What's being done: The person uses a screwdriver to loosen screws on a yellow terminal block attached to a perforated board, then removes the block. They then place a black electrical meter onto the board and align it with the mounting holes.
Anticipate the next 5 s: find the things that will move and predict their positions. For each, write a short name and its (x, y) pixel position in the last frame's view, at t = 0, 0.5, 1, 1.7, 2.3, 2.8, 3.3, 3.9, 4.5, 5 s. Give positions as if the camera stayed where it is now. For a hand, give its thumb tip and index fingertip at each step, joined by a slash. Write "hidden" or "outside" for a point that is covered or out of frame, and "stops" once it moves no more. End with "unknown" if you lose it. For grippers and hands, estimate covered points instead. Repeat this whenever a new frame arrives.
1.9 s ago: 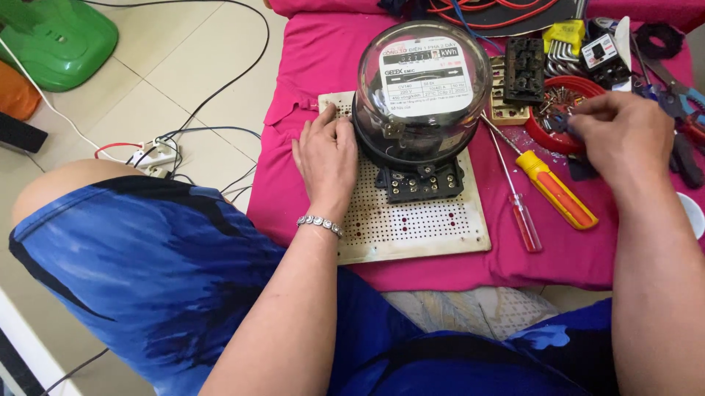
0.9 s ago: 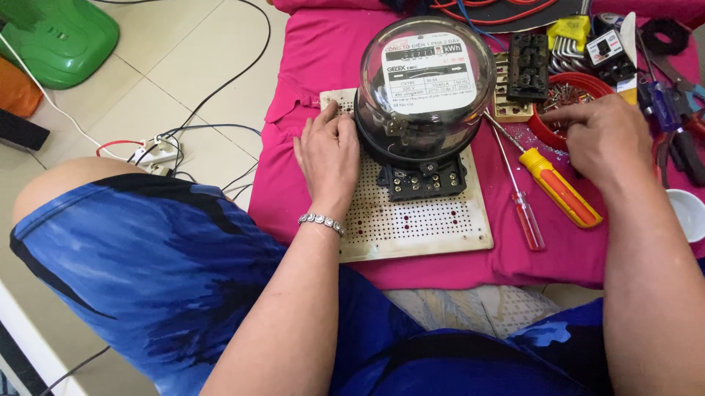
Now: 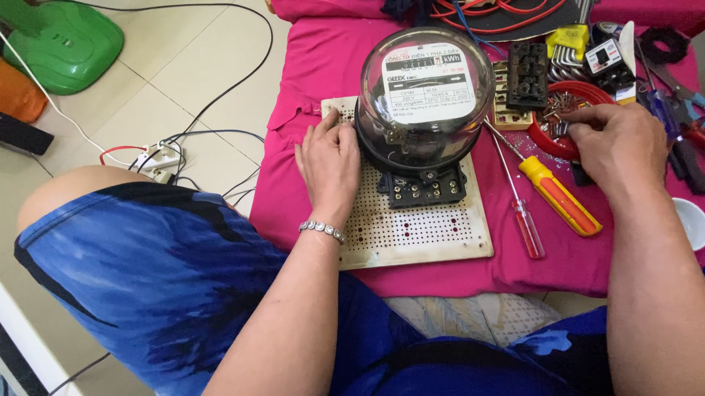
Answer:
right hand: (581, 131)/(579, 122) (577, 126)/(570, 117) (586, 117)/(571, 107) (581, 106)/(579, 101) (590, 101)/(593, 97) (587, 113)/(581, 105) (588, 112)/(582, 103) (595, 106)/(592, 89) (590, 110)/(586, 100) (587, 110)/(583, 103)

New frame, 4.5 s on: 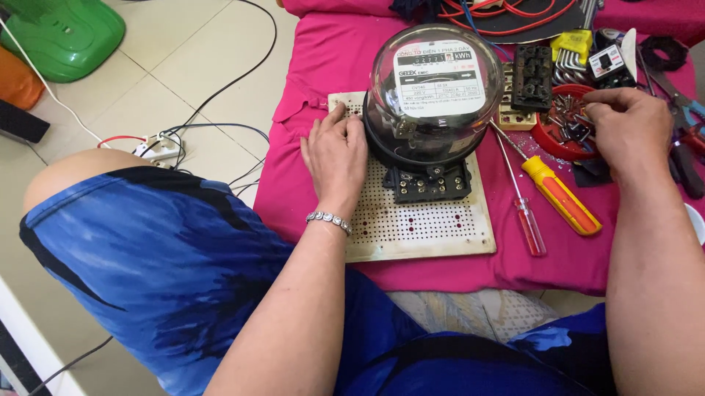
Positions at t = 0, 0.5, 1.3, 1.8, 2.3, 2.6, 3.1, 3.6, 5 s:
right hand: (596, 110)/(593, 100) (594, 110)/(590, 103) (598, 111)/(594, 101) (597, 109)/(595, 102) (594, 109)/(595, 102) (596, 110)/(593, 104) (568, 99)/(563, 85) (512, 121)/(510, 85) (500, 130)/(480, 99)

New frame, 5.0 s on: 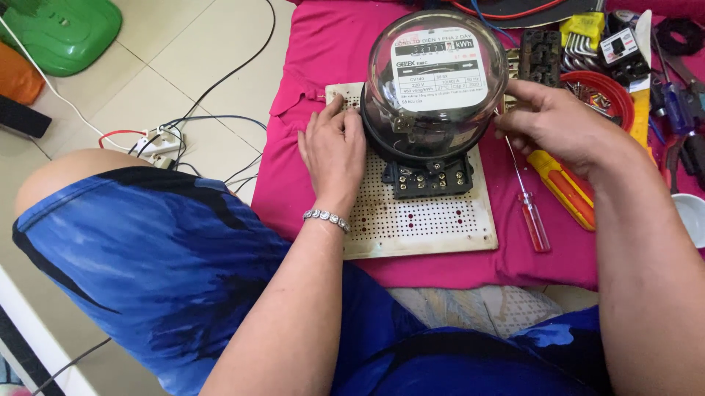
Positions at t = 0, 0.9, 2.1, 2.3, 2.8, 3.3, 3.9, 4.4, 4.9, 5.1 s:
small metal screw: hidden hidden hidden hidden hidden hidden hidden hidden (485, 161) (522, 133)
right hand: (502, 125)/(481, 93) (584, 114)/(592, 98) (621, 107)/(605, 96) (636, 107)/(626, 103) (604, 111)/(618, 115) (606, 123)/(608, 119) (605, 113)/(611, 114) (577, 118)/(576, 99) (497, 155)/(493, 151) (530, 136)/(533, 122)

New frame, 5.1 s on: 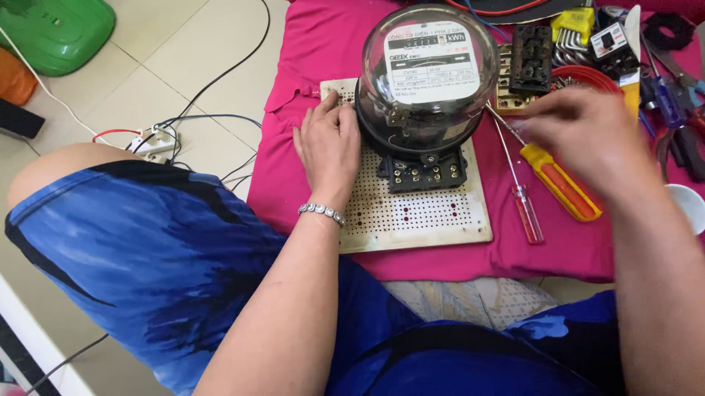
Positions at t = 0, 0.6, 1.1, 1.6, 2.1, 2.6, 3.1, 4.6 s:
black electric meter with clear dome: (426, 92) (426, 92) (426, 92) (426, 92) (426, 92) (442, 131) (467, 195) (441, 104)
left hand: (349, 108)/(356, 111) (349, 108)/(356, 112) (349, 110)/(355, 111) (349, 109)/(356, 110) (331, 87)/(348, 65) (341, 105)/(380, 85) (367, 183)/(388, 136) (365, 108)/(360, 94)
right hand: (526, 130)/(529, 115) (582, 115)/(598, 110) (599, 110)/(612, 115) (616, 96)/(616, 93) (568, 83)/(571, 77) (504, 102)/(487, 86) (553, 201)/(526, 154) (541, 93)/(516, 95)

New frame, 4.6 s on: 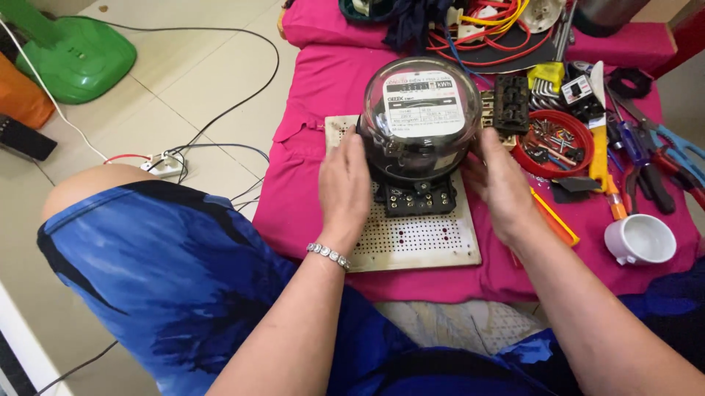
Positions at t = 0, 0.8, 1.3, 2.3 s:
left hand: (354, 135)/(351, 125) (361, 151)/(362, 150) (424, 189)/(419, 179) (354, 133)/(349, 108)
right hand: (491, 123)/(480, 125) (455, 181)/(455, 184) (452, 181)/(451, 187) (456, 128)/(457, 94)

